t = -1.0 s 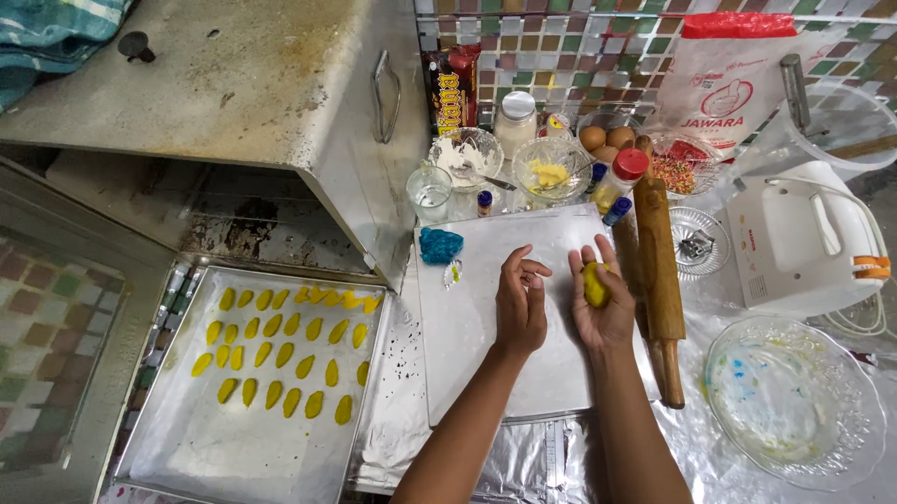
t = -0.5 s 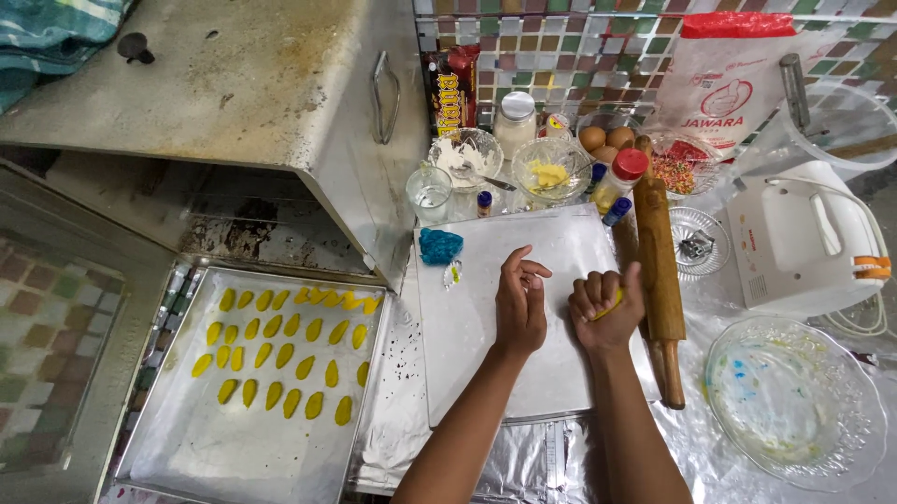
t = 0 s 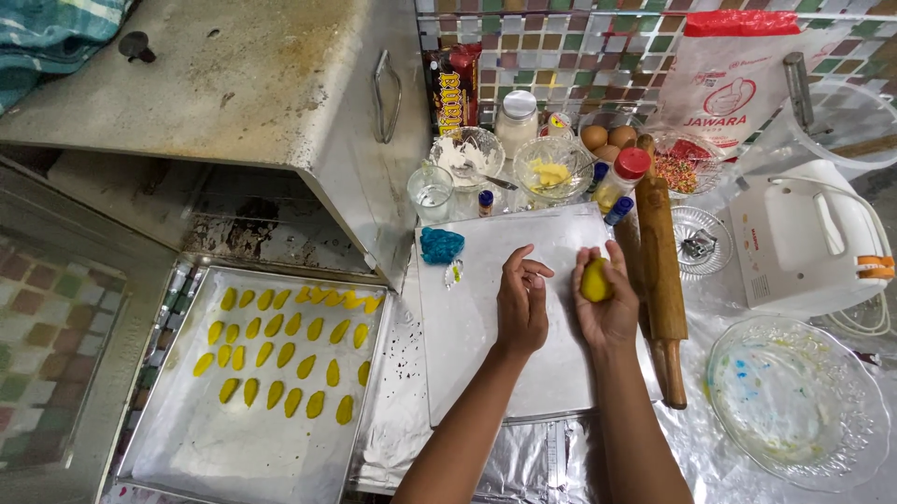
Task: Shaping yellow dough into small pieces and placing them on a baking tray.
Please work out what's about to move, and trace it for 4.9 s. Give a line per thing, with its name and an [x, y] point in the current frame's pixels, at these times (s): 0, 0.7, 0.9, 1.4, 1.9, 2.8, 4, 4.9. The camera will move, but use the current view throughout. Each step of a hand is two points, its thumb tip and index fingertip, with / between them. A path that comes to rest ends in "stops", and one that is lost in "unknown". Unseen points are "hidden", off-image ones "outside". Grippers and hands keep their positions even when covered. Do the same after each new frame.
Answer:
yellow dough lump: [596, 280] [581, 271] [605, 278] [598, 310] [593, 265] [583, 272] [605, 281] [590, 269]
right hand: [603, 265]/[607, 246] [605, 265]/[595, 248] [630, 259]/[603, 248] [627, 261]/[615, 310] [603, 258]/[603, 243] [602, 264]/[595, 247] [619, 260]/[603, 249] [610, 256]/[597, 251]

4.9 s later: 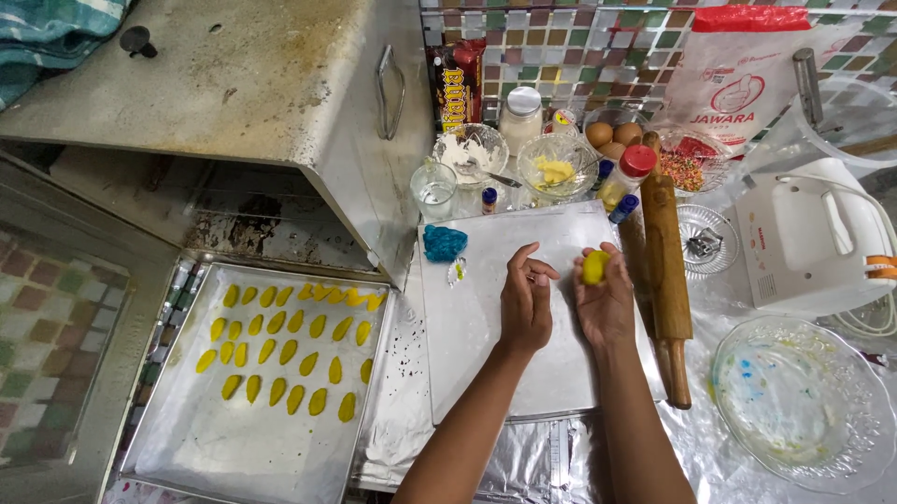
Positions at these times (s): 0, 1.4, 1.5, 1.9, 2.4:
yellow dough lump: [594, 267] [602, 294] [607, 305] [593, 268] [613, 297]
right hand: [615, 254]/[602, 249] [629, 264]/[613, 274] [659, 260]/[620, 304] [609, 259]/[607, 245] [665, 261]/[626, 291]

